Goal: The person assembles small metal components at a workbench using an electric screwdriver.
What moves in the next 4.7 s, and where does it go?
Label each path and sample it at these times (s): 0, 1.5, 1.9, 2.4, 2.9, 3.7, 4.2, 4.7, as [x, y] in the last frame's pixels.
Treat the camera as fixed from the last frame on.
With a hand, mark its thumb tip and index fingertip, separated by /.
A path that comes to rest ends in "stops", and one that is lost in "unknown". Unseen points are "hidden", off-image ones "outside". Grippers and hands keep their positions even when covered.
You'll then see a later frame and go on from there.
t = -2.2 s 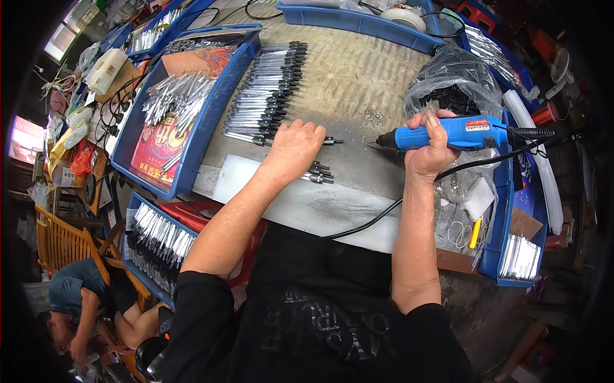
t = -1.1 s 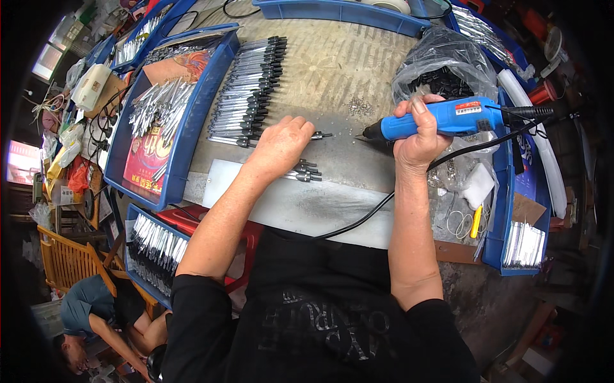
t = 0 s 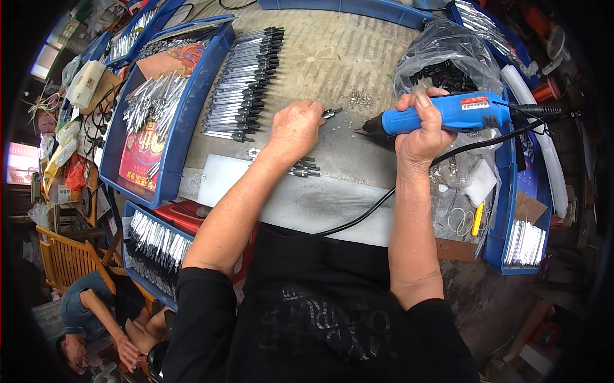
blue electric screwdriver: [445, 115] [442, 114] [445, 113] [444, 113] [445, 113] [444, 112] [444, 112] [435, 100]
right hand: [424, 93]/[430, 88] [421, 95]/[431, 86] [422, 95]/[429, 88] [419, 94]/[426, 89] [420, 94]/[426, 90] [419, 93]/[426, 89] [419, 93]/[426, 87] [407, 82]/[416, 76]

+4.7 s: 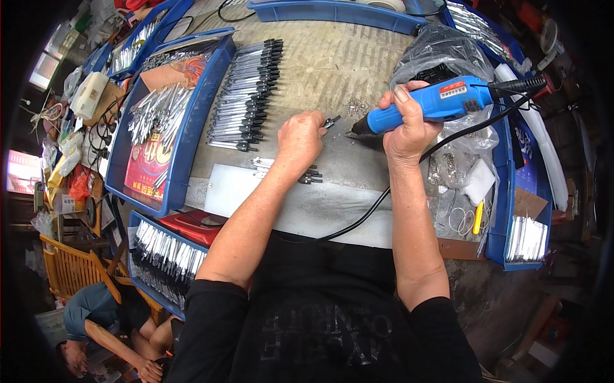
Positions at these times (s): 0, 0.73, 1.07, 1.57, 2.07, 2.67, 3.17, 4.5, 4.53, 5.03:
blue electric screwdriver: [429, 104] [381, 72] [379, 70] [360, 53] [356, 59] [425, 103] [424, 108] [422, 104] [419, 101] [392, 85]
silver metal component with black head: [327, 123] [332, 124] [332, 124] [330, 125] [333, 125] [335, 137] stops
left hand: [324, 129]/[317, 127] [328, 130]/[322, 127] [327, 131]/[323, 127] [326, 129]/[323, 126] [320, 132]/[324, 127] [328, 140]/[325, 136] stops
right hand: [401, 88]/[410, 82] [348, 69]/[361, 60] [345, 68]/[359, 59] [323, 70]/[334, 58] [317, 75]/[330, 60] [385, 91]/[404, 73] [384, 98]/[405, 79] [387, 94]/[401, 82] [385, 91]/[397, 80] [355, 82]/[369, 70]

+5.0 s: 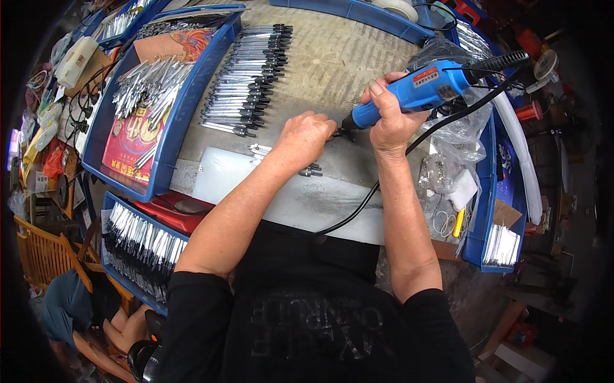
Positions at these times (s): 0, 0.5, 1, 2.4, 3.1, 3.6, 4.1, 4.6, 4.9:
blue electric screwdriver: [409, 93] [394, 75] [385, 73] [432, 135] [437, 140] [442, 141] [448, 142] stops
silver metal component with black head: [335, 133] [335, 133] [336, 133] [303, 180] stops
silver metal component with black head: hidden hidden hidden hidden hidden [302, 120] [323, 122] [337, 121] [314, 127]
left hand: [327, 135]/[325, 133] [319, 135]/[326, 134] [322, 135]/[328, 135] [287, 184]/[292, 175] [236, 117]/[238, 107] [281, 123]/[288, 116] [306, 126]/[313, 121] [316, 125]/[325, 119] [300, 127]/[304, 122]
right hand: [375, 84]/[388, 75] [356, 78]/[369, 69] [345, 80]/[360, 70] [418, 120]/[424, 111] [424, 121]/[429, 115] [431, 122]/[436, 117] [437, 122]/[443, 118] stops

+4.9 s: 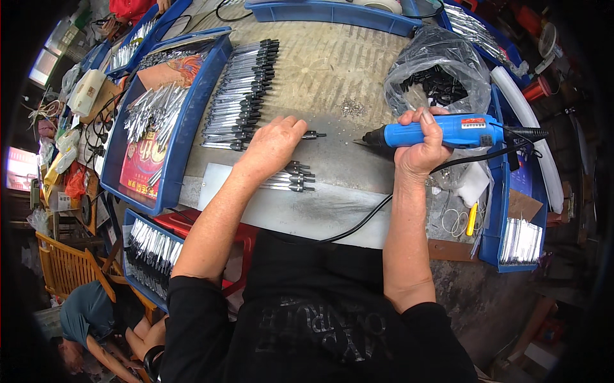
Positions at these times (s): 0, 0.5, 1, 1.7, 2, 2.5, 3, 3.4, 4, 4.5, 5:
blue electric screwdriver: [443, 132] [441, 132] [441, 132] [441, 132] [441, 131] [390, 84] [356, 64] [348, 62] [332, 51] [395, 76] [396, 81]
silver metal component with black head: [308, 135] [307, 136] [306, 119] [307, 118] [308, 117] [311, 120] [315, 119] [315, 120] [315, 120] [317, 116] [319, 115]
left hand: [294, 137]/[298, 131] [302, 140]/[299, 133] [303, 124]/[296, 121] [305, 124]/[298, 121] [304, 124]/[297, 121] [308, 125]/[303, 123] [310, 125]/[306, 123] [310, 125]/[306, 123] [304, 131]/[308, 122] [313, 122]/[307, 120] [305, 126]/[308, 122]
right hand: [425, 113]/[435, 106] [423, 113]/[434, 106] [423, 113]/[433, 107] [422, 114]/[433, 107] [423, 112]/[432, 105] [351, 75]/[369, 63] [323, 64]/[337, 53] [315, 66]/[330, 53] [296, 71]/[307, 56] [353, 69]/[372, 55] [357, 76]/[373, 62]

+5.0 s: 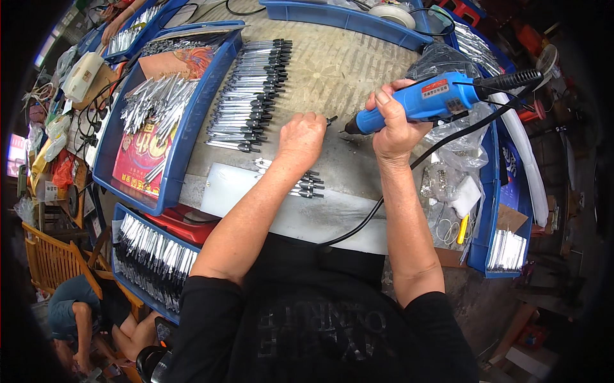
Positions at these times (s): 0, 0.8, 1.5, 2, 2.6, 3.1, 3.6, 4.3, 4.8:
blue electric screwdriver: [415, 103] [420, 113] [418, 115] [422, 122] [426, 126] stops
right hand: [381, 94]/[396, 81] [389, 103]/[402, 92] [385, 106]/[401, 95] [393, 111]/[407, 101] [397, 115]/[411, 104] stops

